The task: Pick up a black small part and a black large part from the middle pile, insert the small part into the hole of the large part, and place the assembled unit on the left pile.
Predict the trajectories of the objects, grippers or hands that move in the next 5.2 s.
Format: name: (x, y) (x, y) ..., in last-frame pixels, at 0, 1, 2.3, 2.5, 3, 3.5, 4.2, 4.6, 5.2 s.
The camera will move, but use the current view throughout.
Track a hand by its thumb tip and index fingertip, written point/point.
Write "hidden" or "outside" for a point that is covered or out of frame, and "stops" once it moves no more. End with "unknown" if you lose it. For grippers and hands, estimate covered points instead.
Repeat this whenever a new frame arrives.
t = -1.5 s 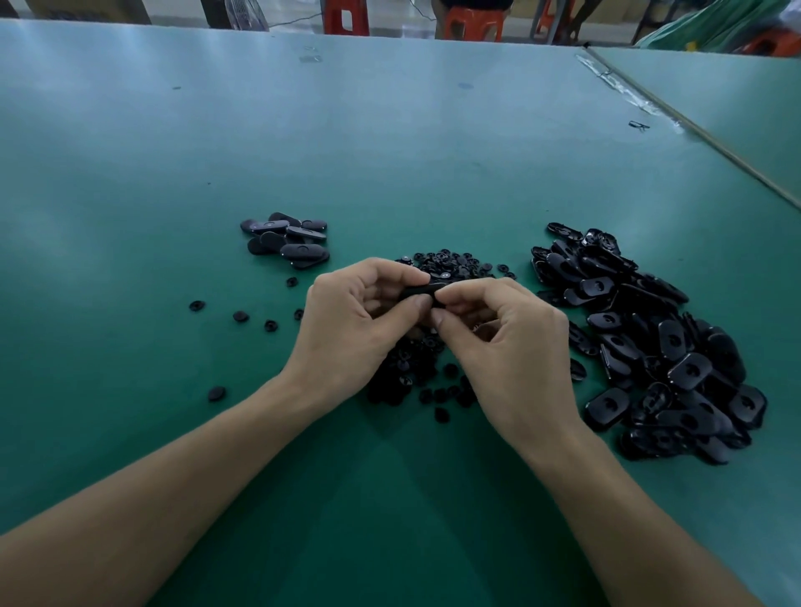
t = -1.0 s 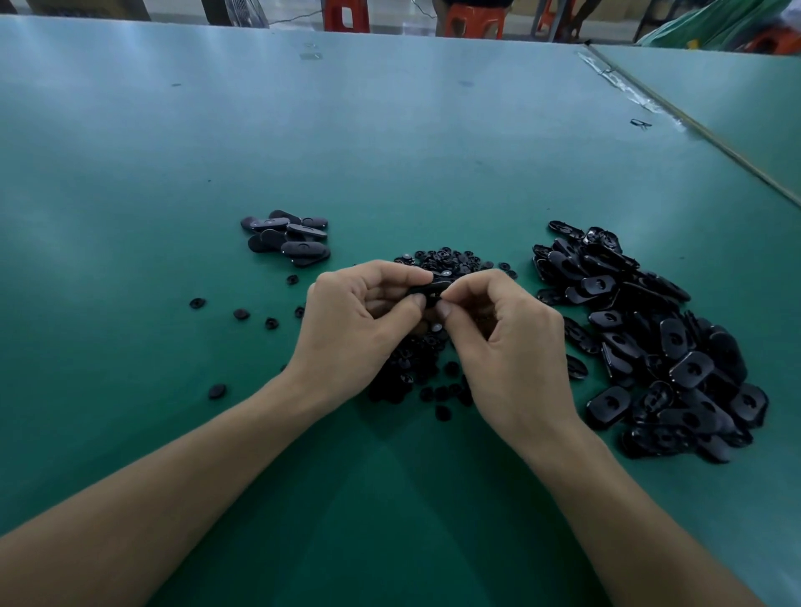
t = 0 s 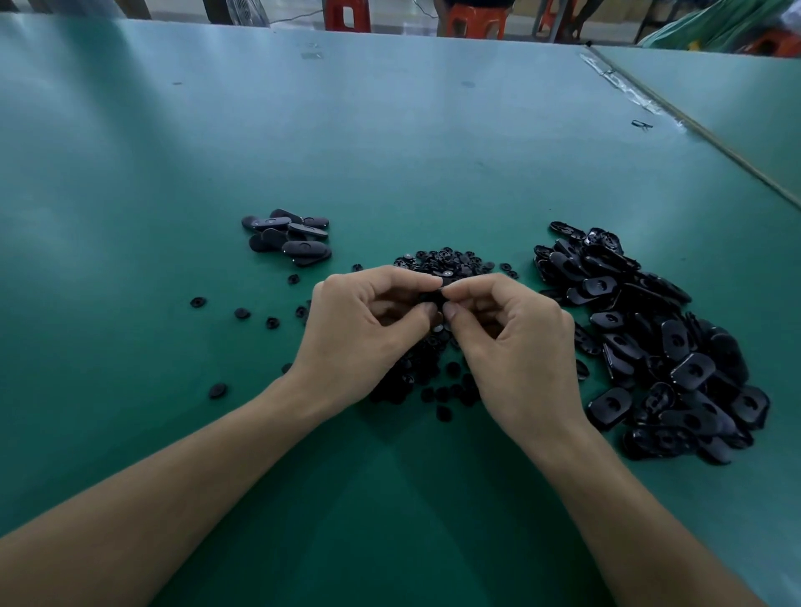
black oval plastic shell: (433, 298) (418, 292) (433, 292) (432, 294) (431, 298) (388, 245) (281, 232) (290, 232) (305, 232)
left hand: (434, 306)/(445, 281) (428, 300)/(436, 281) (441, 306)/(441, 275) (442, 306)/(441, 278) (436, 310)/(434, 287) (383, 246)/(383, 223) (293, 220)/(280, 210) (391, 243)/(378, 256) (441, 300)/(439, 293)
right hand: (447, 304)/(438, 293) (442, 307)/(425, 285) (442, 306)/(441, 291) (440, 308)/(440, 297) (442, 308)/(439, 301) (533, 298)/(538, 266) (535, 304)/(529, 300) (559, 295)/(549, 289) (462, 298)/(462, 281)

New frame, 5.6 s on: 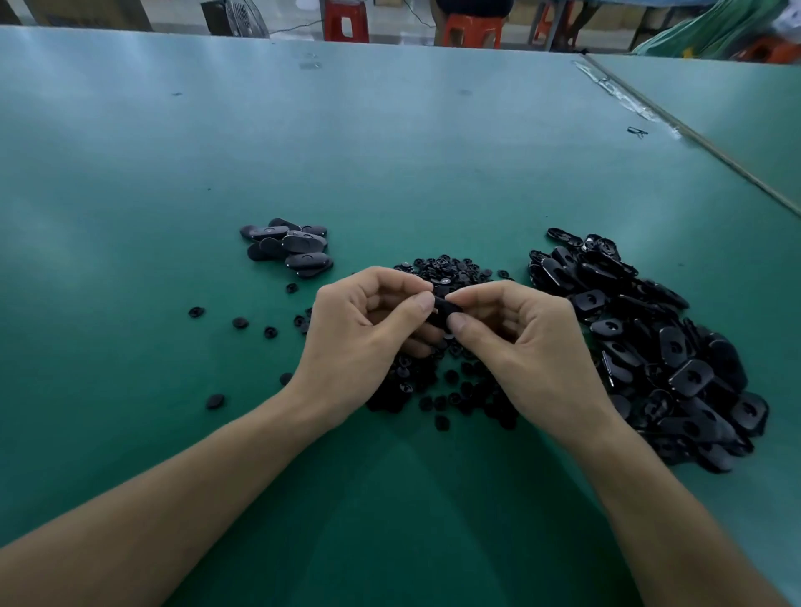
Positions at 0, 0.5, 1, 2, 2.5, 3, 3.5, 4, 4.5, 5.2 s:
black oval plastic shell: (442, 312) (437, 305) (401, 271) (432, 298) (439, 307) (438, 303) (438, 311) stops
left hand: (427, 299)/(431, 294) (432, 303)/(431, 282) (398, 270)/(403, 274) (420, 304)/(429, 278) (432, 312)/(446, 286) (429, 313)/(439, 287) (437, 321)/(448, 293) (438, 322)/(446, 299) (436, 317)/(443, 292) (444, 323)/(443, 296)
right hand: (447, 318)/(444, 303) (452, 308)/(453, 301) (425, 355)/(422, 347) (452, 309)/(453, 288) (454, 310)/(445, 295) (453, 307)/(450, 293) (446, 319)/(446, 314) (443, 321)/(441, 311) (445, 319)/(444, 286) (449, 320)/(451, 314)

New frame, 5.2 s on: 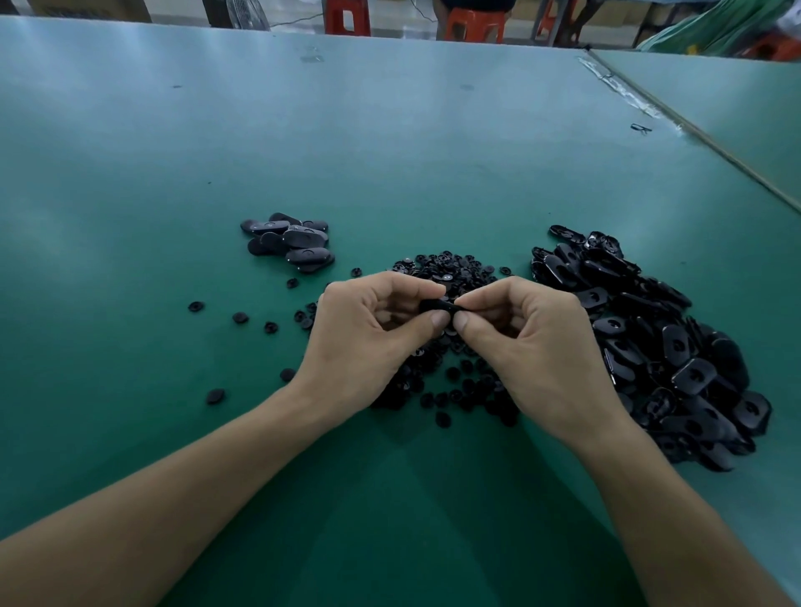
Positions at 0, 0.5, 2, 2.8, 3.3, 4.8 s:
black oval plastic shell: (442, 308) (439, 311) (310, 251) stops
black oval plastic shell: hidden hidden (452, 308) (444, 309) (399, 287) (440, 302)
left hand: (448, 320)/(446, 292) (446, 320)/(445, 303) (436, 289)/(434, 282) (441, 308)/(441, 294) (387, 265)/(405, 248) (439, 312)/(443, 293)
right hand: (452, 317)/(455, 311) (451, 321)/(450, 310) (458, 318)/(452, 297) (462, 306)/(455, 292) (426, 354)/(427, 346) (450, 314)/(449, 305)

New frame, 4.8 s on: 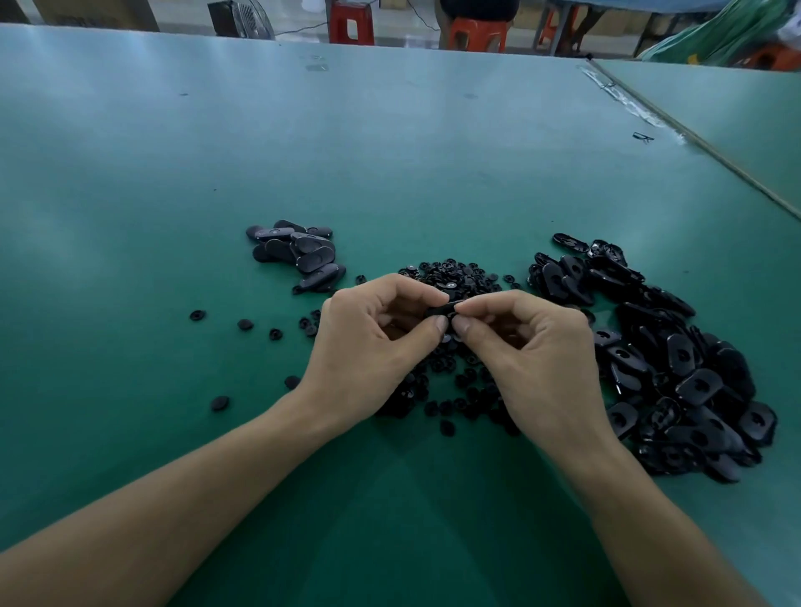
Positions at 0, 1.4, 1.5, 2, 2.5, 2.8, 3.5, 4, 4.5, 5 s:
black oval plastic shell: (444, 310) (443, 316) (441, 316) (432, 314) (440, 312) (443, 314) (445, 315) (448, 317) (433, 300) (311, 250)
left hand: (443, 320)/(447, 301) (444, 323)/(452, 306) (444, 322)/(451, 306) (442, 320)/(446, 306) (446, 316)/(451, 297) (449, 320)/(451, 295) (449, 322)/(450, 297) (448, 329)/(452, 303) (430, 304)/(430, 289) (304, 235)/(308, 230)
right hand: (454, 322)/(453, 313) (452, 325)/(448, 315) (451, 325)/(444, 317) (450, 327)/(437, 310) (454, 323)/(452, 306) (456, 326)/(455, 308) (455, 327)/(456, 308) (457, 325)/(455, 322) (500, 302)/(490, 282) (550, 318)/(547, 308)

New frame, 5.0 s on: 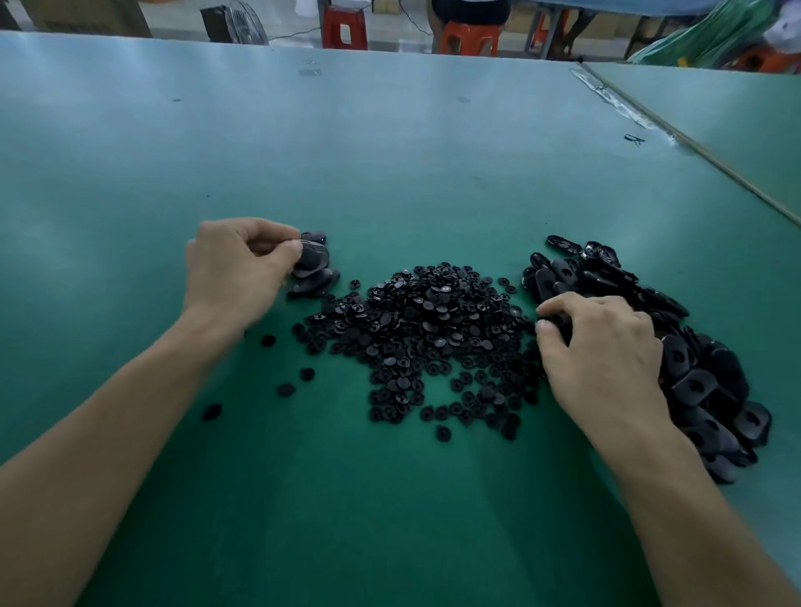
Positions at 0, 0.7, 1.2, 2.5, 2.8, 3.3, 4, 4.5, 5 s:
black oval plastic shell: (303, 255) (294, 271) stops
black oval plastic shell: (557, 325) (476, 312) (447, 322) (430, 308) (431, 305) (451, 322) (445, 319) (439, 319) (434, 327)
left hand: (296, 240)/(299, 235) (428, 296)/(427, 286) (438, 320)/(439, 313) (416, 304)/(419, 295) (416, 304)/(416, 291) (438, 327)/(442, 315) (437, 329)/(441, 312) (436, 325)/(440, 310) (435, 331)/(445, 316)
right hand: (544, 321)/(541, 310) (470, 321)/(472, 298) (457, 325)/(456, 311) (446, 352)/(435, 342) (474, 319)/(450, 312) (469, 320)/(462, 287) (451, 325)/(452, 307) (451, 323)/(442, 310) (450, 332)/(435, 322)

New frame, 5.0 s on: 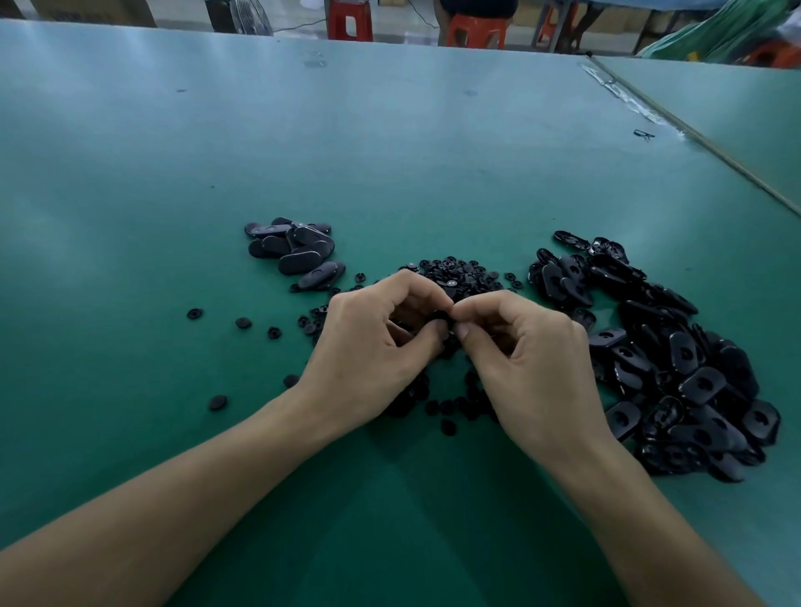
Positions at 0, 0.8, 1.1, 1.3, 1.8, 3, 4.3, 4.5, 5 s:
black oval plastic shell: (442, 319) (443, 321) (443, 319) (446, 320) (447, 313) (452, 308) (309, 235) (317, 242) (317, 232)
left hand: (442, 323)/(453, 307) (441, 327)/(454, 307) (442, 324)/(457, 302) (449, 325)/(460, 302) (448, 324)/(462, 298) (453, 318)/(453, 289) (318, 227)/(315, 208) (310, 242)/(308, 231) (426, 274)/(420, 272)
right hand: (457, 324)/(443, 314) (462, 327)/(469, 331) (466, 328)/(472, 332) (466, 328)/(475, 333) (462, 316)/(483, 335) (461, 323)/(457, 299) (563, 320)/(569, 301) (569, 319)/(563, 294) (576, 302)/(561, 283)

